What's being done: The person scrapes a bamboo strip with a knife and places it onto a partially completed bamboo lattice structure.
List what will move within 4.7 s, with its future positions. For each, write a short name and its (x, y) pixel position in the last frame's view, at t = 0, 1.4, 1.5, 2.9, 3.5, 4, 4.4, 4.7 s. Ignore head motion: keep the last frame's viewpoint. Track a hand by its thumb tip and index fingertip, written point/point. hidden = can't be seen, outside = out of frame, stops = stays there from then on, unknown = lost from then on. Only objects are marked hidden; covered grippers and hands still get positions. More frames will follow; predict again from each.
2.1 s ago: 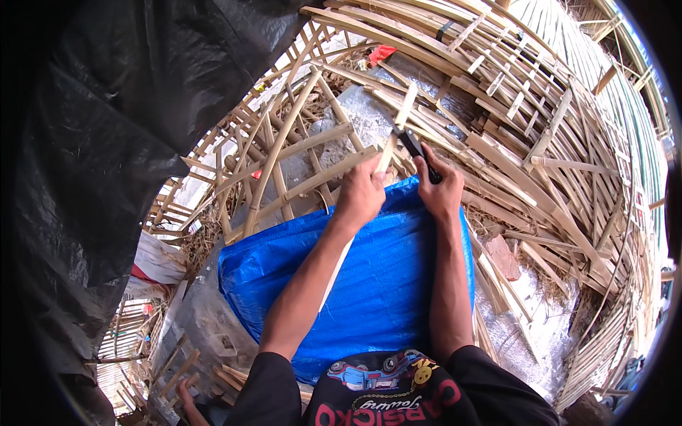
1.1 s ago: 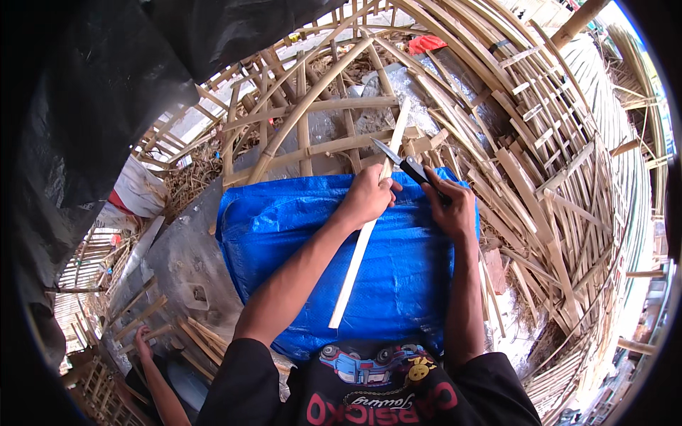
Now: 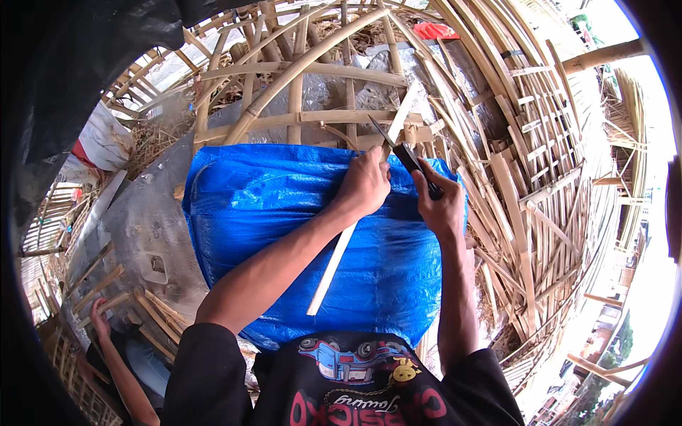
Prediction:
flat bamboo strip: (360, 200) (363, 218) (362, 217) (366, 212) (368, 214) (367, 209) (360, 202) (349, 194)
black-handled knife: (403, 153) (426, 113) (424, 111) (413, 161) (415, 152) (415, 141) (418, 133) (411, 126)
left hand: (385, 164)/(381, 167) (394, 172)/(392, 184) (394, 171)/(392, 182) (391, 172)/(388, 185) (393, 177)/(396, 181) (393, 171)/(398, 172) (388, 170)/(393, 168) (381, 164)/(385, 160)
right hand: (417, 174)/(423, 162) (432, 134)/(441, 127) (433, 129)/(441, 122) (429, 178)/(432, 161) (429, 166)/(433, 152) (426, 156)/(432, 148) (427, 147)/(431, 142) (418, 140)/(420, 136)

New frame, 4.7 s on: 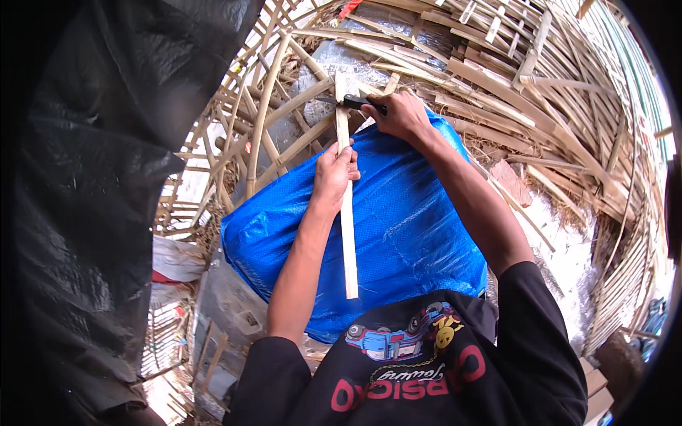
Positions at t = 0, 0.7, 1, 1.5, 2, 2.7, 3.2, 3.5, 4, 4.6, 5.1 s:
flat bamboo strip: (345, 186) (345, 186) (346, 187) (354, 193) (344, 188) (348, 188) (349, 194) (353, 183) (352, 175) (347, 171) (357, 171)
black-handled knife: (354, 102) (353, 100) (357, 104) (353, 97) (346, 123) (352, 104) (362, 92) (370, 74) (389, 67) (385, 60) (412, 49)
left hand: (350, 147)/(355, 142) (349, 148)/(353, 142) (350, 148)/(355, 142) (356, 149)/(359, 145) (341, 148)/(346, 142) (349, 150)/(353, 143) (351, 150)/(358, 146) (358, 142)/(364, 138) (358, 148)/(362, 141) (346, 139)/(364, 140) (364, 151)/(376, 159)
right hand: (366, 108)/(371, 103) (365, 108)/(369, 104) (371, 112)/(375, 105) (365, 105)/(372, 96) (365, 126)/(366, 115) (367, 111)/(369, 98) (374, 93)/(378, 82) (378, 85)/(382, 75) (395, 77)/(399, 75) (395, 73)/(399, 67) (418, 61)/(426, 60)

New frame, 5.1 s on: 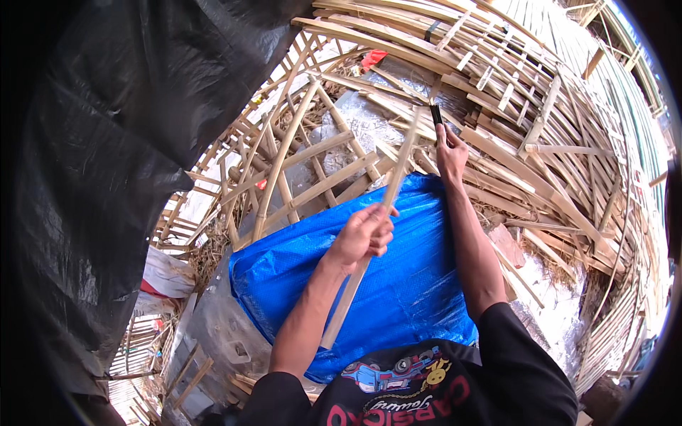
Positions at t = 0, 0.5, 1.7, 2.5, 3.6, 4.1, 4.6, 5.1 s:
flat bamboo strip: (375, 228) (378, 227) (332, 169) (330, 175) (252, 155) (189, 201) (184, 251) (159, 260)
black-handled knife: (436, 114) (438, 123) (452, 134) (448, 138) (451, 138) (448, 139) (445, 138) (434, 131)
curved bamboo lattice panel: (288, 165) (288, 165) (288, 165) (293, 178) (252, 123) (165, 145) (139, 179) (134, 178)
left hand: (385, 210)/(394, 219) (388, 210)/(397, 219) (330, 155)/(330, 161) (309, 153)/(276, 163) (222, 125)/(241, 140) (143, 174)/(165, 183) (134, 206)/(156, 213) (124, 197)/(144, 206)
right hand: (440, 127)/(446, 125) (441, 137)/(447, 136) (458, 132)/(457, 148) (452, 139)/(452, 148) (452, 143)/(449, 150) (451, 145)/(447, 155) (449, 144)/(446, 154) (429, 153)/(434, 143)

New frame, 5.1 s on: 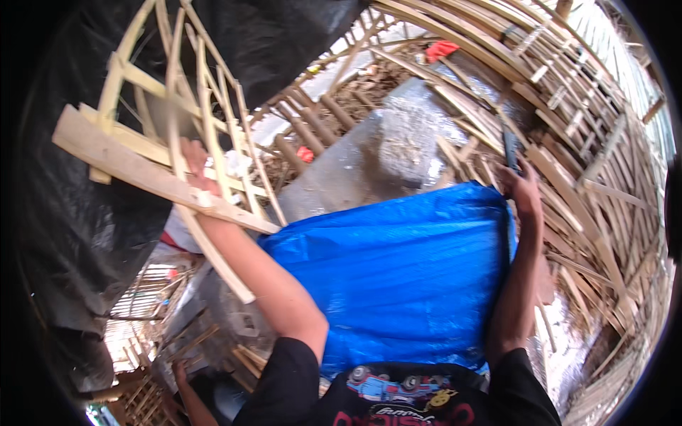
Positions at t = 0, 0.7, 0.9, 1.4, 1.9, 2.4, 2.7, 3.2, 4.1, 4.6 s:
flat bamboo strip: (192, 218) (232, 210) (230, 203) (233, 192) (234, 187) (233, 162) (241, 172) (253, 179) (277, 192) (288, 191)
black-handled knife: (509, 145) (478, 136) (474, 133) (465, 110) (503, 133) (466, 126) (468, 122) (469, 114) (474, 143) (455, 141)
curved bamboo lattice panel: (181, 128) (200, 120) (204, 126) (221, 132) (224, 132) (235, 117) (230, 120) (231, 126) (244, 132) (250, 130)
left hand: (165, 147)/(186, 160) (173, 142)/(201, 139) (175, 139)/(203, 142) (186, 139)/(206, 143) (174, 126)/(200, 136) (188, 118)/(219, 118) (185, 121)/(217, 130) (186, 126)/(218, 126) (190, 119)/(220, 120) (188, 119)/(215, 113)
right hand: (501, 166)/(506, 156) (493, 119)/(485, 115) (471, 110)/(481, 109) (474, 80)/(461, 69) (500, 91)/(491, 88) (468, 93)/(449, 71) (477, 94)/(455, 76) (495, 83)/(471, 61) (459, 109)/(445, 100) (432, 104)/(429, 100)

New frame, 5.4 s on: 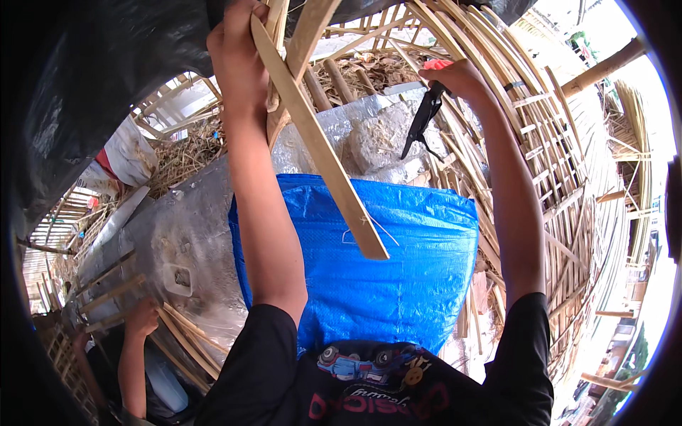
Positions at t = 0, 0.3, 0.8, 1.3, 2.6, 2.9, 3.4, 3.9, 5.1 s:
flat bamboo strip: (311, 130) (314, 131) (325, 137) (322, 144) (349, 139) (348, 144) (349, 147) (342, 146) (265, 124)
black-handled knife: (421, 119) (419, 120) (418, 135) (411, 136) (414, 116) (416, 120) (383, 129) (383, 129) hidden
curved bamboo lattice panel: (296, 48) (297, 49) (308, 51) (313, 58) (291, 94) (294, 90) (287, 97) (286, 95) (289, 46)
black pincers: (428, 117) (431, 113) (436, 122) (433, 120) (439, 106) (437, 106) (409, 104) (401, 124) (455, 143)
left hand: outside/(266, 9) outside/(254, 16) outside/(261, 18) outside/(276, 18) outside/(263, 12) outside/(269, 14) outside/(266, 16) outside/(264, 12) (253, 1)/(280, 16)
right hand: (418, 80)/(431, 89) (449, 66)/(437, 77) (440, 86)/(434, 97) (444, 87)/(439, 100) (433, 94)/(465, 87) (423, 102)/(439, 86) (400, 118)/(415, 80) (391, 134)/(400, 98) (459, 151)/(451, 144)

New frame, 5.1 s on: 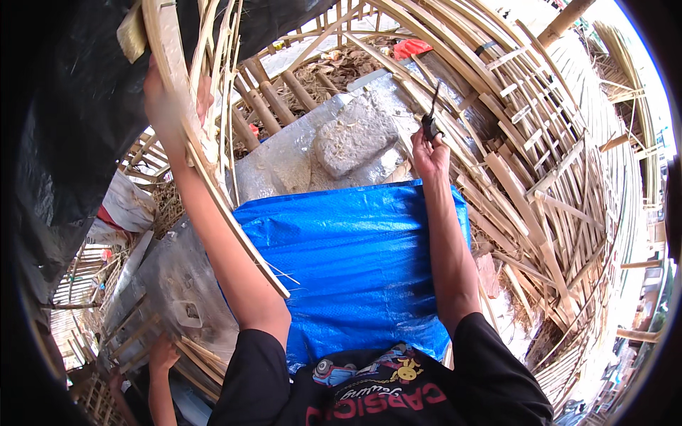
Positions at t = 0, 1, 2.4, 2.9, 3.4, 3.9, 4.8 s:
flat bamboo strip: (202, 170) (204, 142) (137, 147) (101, 146) (155, 176) (136, 163) (240, 228)
curved bamboo lattice panel: (202, 91) (211, 42) outside (208, 25) (213, 81) (187, 66) (343, 106)
black pincers: (430, 124) (431, 137) (408, 128) (420, 128) (377, 140) (376, 117) (533, 217)
left hand: (156, 64)/(185, 67) (159, 64)/(191, 61) (149, 18)/(167, 29) (123, 41)/(164, 70) (145, 109)/(182, 102) (127, 79)/(167, 47) (215, 209)/(235, 194)
right hand: (436, 131)/(427, 126) (422, 119)/(428, 143) (402, 115)/(403, 129) (417, 111)/(417, 133) (351, 148)/(364, 154) (353, 127)/(366, 131) (505, 209)/(519, 204)

